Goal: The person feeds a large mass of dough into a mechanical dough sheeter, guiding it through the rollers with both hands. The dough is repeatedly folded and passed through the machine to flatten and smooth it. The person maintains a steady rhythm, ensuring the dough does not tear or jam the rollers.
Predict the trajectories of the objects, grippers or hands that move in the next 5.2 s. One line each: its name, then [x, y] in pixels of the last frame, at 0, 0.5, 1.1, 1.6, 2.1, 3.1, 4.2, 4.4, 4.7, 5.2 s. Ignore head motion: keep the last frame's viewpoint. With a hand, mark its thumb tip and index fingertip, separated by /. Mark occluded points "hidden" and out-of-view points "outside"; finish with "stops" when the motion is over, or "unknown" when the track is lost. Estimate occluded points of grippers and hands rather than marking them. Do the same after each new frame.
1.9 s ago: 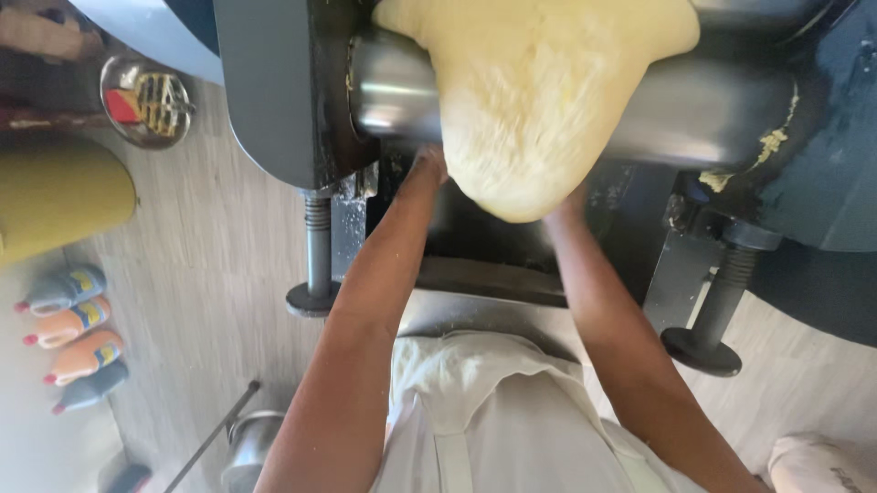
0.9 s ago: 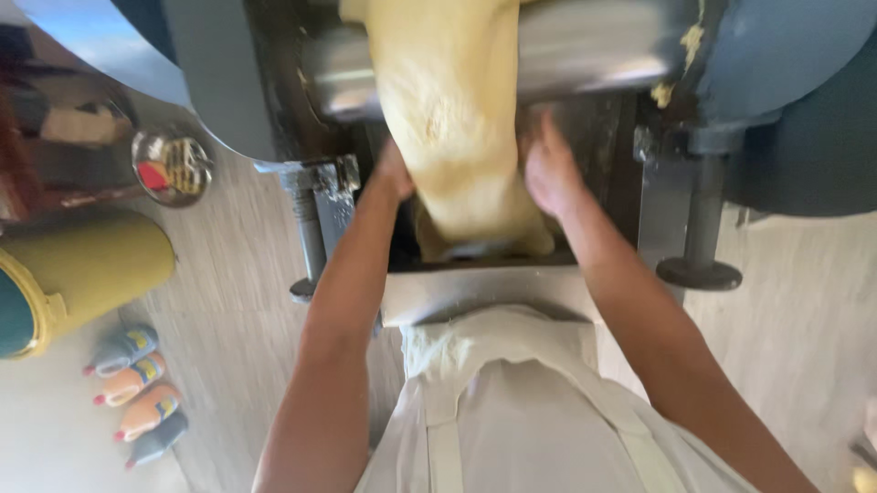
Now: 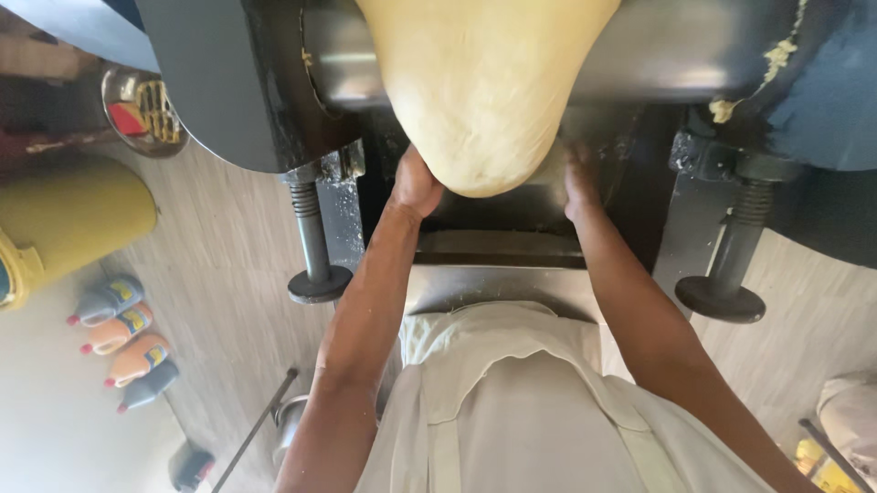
large pale yellow dough mass: [482, 79] [459, 98] [460, 72] [482, 52] [490, 93] [508, 91] [529, 70] [525, 69] [541, 64] [517, 64]
left hand: [429, 129]/[451, 118] [415, 151]/[425, 152] [400, 120]/[421, 102] [445, 116]/[455, 103] [410, 50]/[425, 41] [427, 134]/[453, 134] [456, 185]/[447, 154] [417, 128]/[422, 117] [383, 57]/[399, 47] [437, 154]/[446, 154]
right hand: [561, 137]/[556, 131] [481, 179]/[466, 175] [560, 126]/[559, 107] [529, 123]/[522, 111] [544, 56]/[540, 50] [551, 130]/[528, 120] [591, 185]/[611, 145] [602, 103]/[610, 84] [593, 20]/[582, 14] [574, 140]/[549, 136]

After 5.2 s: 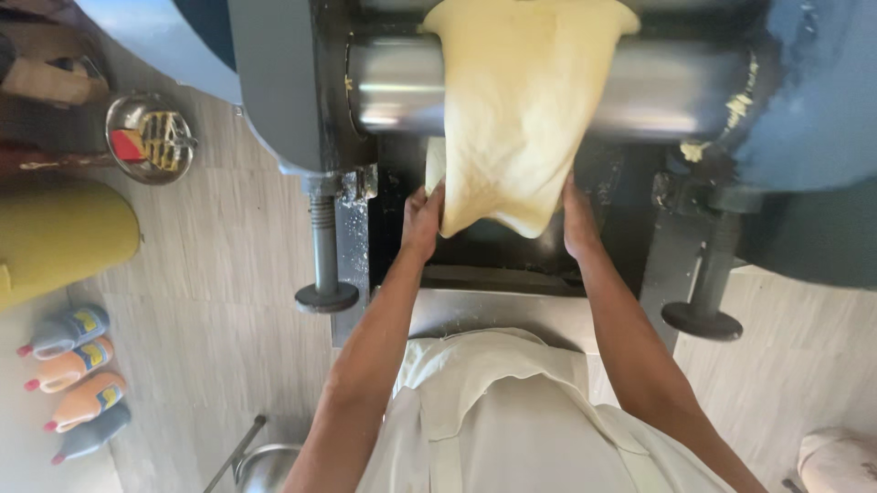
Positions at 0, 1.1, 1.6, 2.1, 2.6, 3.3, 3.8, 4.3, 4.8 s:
large pale yellow dough mass: [521, 107] [541, 69] [521, 119] [535, 105] [533, 96] [536, 122] [545, 102] [555, 84] [552, 69]
left hand: [444, 179]/[451, 181] [467, 118]/[487, 115] [478, 170]/[502, 169] [463, 107]/[481, 101] [474, 121]/[495, 116] [456, 138]/[493, 133] [437, 131]/[477, 123] [435, 132]/[472, 127] [433, 123]/[465, 113]
right hand: [568, 176]/[545, 173] [559, 105]/[553, 94] [558, 174]/[548, 163] [576, 106]/[558, 101] [578, 112]/[551, 103] [597, 143]/[560, 128] [613, 138]/[577, 124] [649, 136]/[605, 119] [691, 118]/[619, 85]

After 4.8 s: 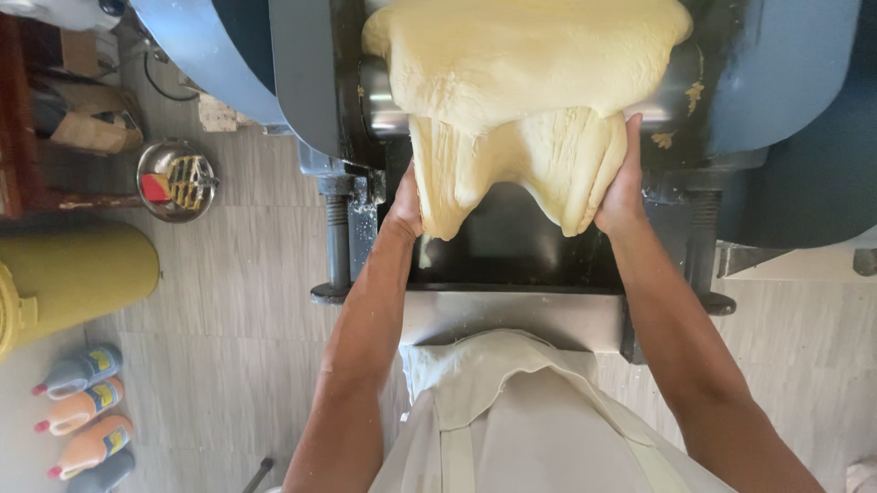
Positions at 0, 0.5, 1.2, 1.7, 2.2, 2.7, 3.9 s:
large pale yellow dough mass: [523, 93] [518, 114] [526, 114] [499, 137] [506, 130] [503, 126] [449, 120]
left hand: [427, 147]/[455, 138] [407, 182]/[425, 165] [425, 153]/[429, 155] [454, 190]/[477, 203] [461, 169]/[471, 172] [438, 181]/[437, 178] [401, 165]/[407, 166]
right hand: [641, 120]/[580, 101] [656, 152]/[596, 117] [560, 154]/[550, 143] [513, 211]/[496, 196] [503, 162]/[500, 156] [534, 168]/[531, 163] [540, 175]/[534, 167]

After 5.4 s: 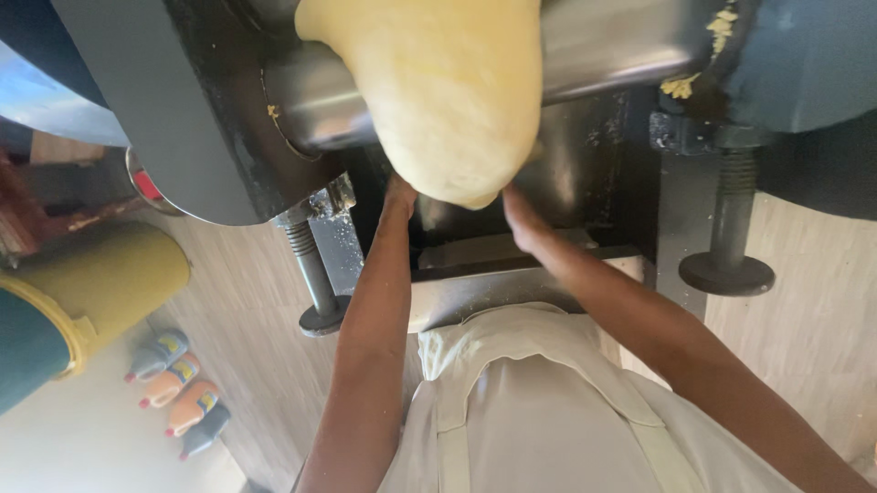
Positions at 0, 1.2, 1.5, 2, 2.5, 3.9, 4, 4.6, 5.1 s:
large pale yellow dough mass: [445, 89] [494, 95] [517, 105] [492, 82] [474, 125] [489, 75] [485, 81] [473, 79] [500, 92]
left hand: [420, 159]/[417, 153] [418, 109]/[425, 99] [381, 104]/[383, 95] [437, 138]/[444, 125] [440, 169]/[463, 161] [395, 87]/[402, 85] [414, 111]/[419, 110] [403, 210]/[415, 192] [437, 89]/[449, 81]
right hand: [499, 172]/[494, 170] [530, 88]/[515, 82] [562, 74]/[549, 69] [544, 116]/[532, 111] [549, 159]/[516, 148] [537, 42]/[536, 37] [523, 75]/[521, 71] [610, 123]/[601, 105] [516, 72]/[509, 65]

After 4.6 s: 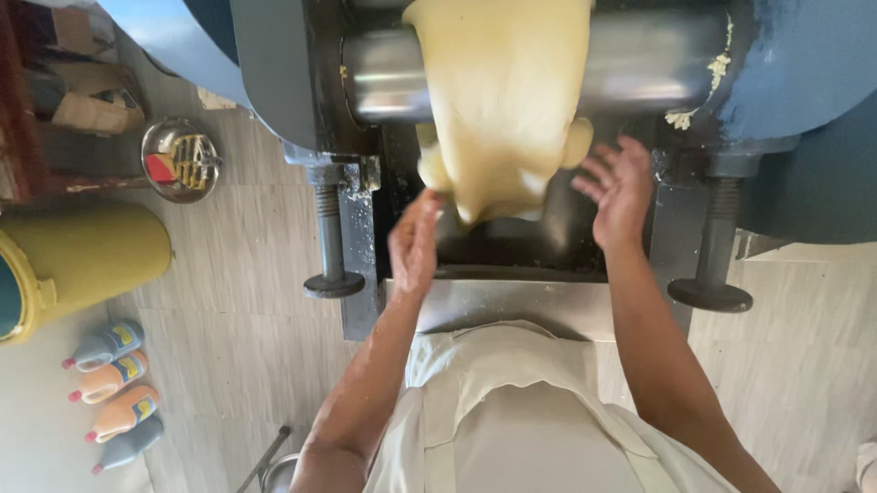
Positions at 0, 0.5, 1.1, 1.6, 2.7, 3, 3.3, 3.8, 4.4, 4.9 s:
large pale yellow dough mass: [502, 99] [514, 126] [527, 132] [531, 116] [527, 125] [529, 124] [526, 112] [526, 76] [526, 84] [524, 100]
left hand: [420, 203]/[433, 191] [460, 113]/[470, 109] [475, 126]/[483, 122] [494, 109]/[502, 103] [444, 169]/[472, 159] [426, 153]/[467, 149] [431, 148]/[451, 121] [409, 136]/[441, 136] [411, 193]/[414, 198] [464, 174]/[474, 167]
right hand: [613, 156]/[605, 143] [530, 111]/[524, 106] [538, 124]/[531, 118] [538, 118]/[530, 111] [569, 191]/[549, 183] [593, 182]/[571, 174] [625, 158]/[577, 143] [645, 138]/[604, 106] [594, 192]/[587, 182] [550, 182]/[541, 172]

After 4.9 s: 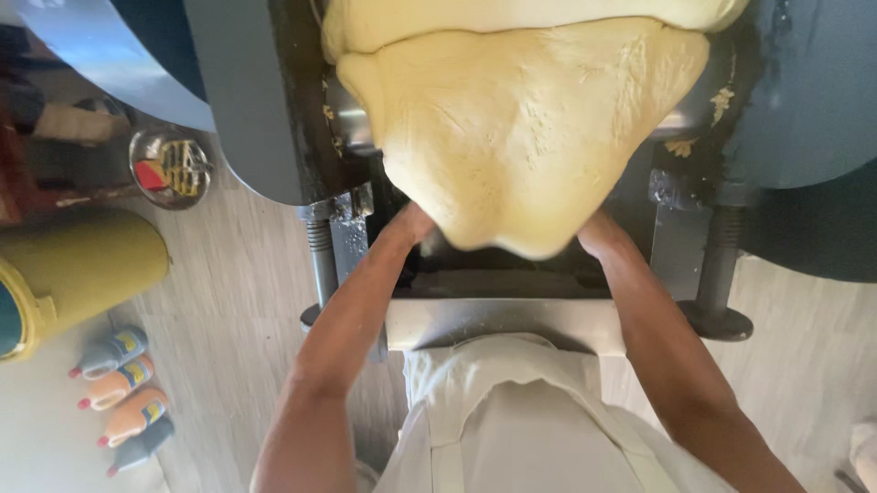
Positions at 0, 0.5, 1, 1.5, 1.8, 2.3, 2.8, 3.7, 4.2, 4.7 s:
large pale yellow dough mass: [518, 112] [512, 107] [516, 111] [508, 121] [487, 157] [501, 104] [499, 110] [493, 125] [497, 169] [524, 323]
left hand: [459, 190]/[469, 180] [436, 139]/[455, 134] [428, 166]/[433, 170] [489, 202]/[496, 199] [454, 217]/[485, 222] [425, 155]/[426, 162] [448, 159]/[459, 159] [415, 166]/[412, 163] [458, 196]/[455, 181] [504, 375]/[504, 327]
right hand: [546, 197]/[538, 184] [562, 169]/[558, 156] [521, 164]/[525, 153] [507, 234]/[504, 215] [522, 235]/[495, 238] [553, 167]/[540, 171] [542, 184]/[545, 172] [552, 177]/[551, 170] [546, 203]/[526, 177] [546, 378]/[541, 325]

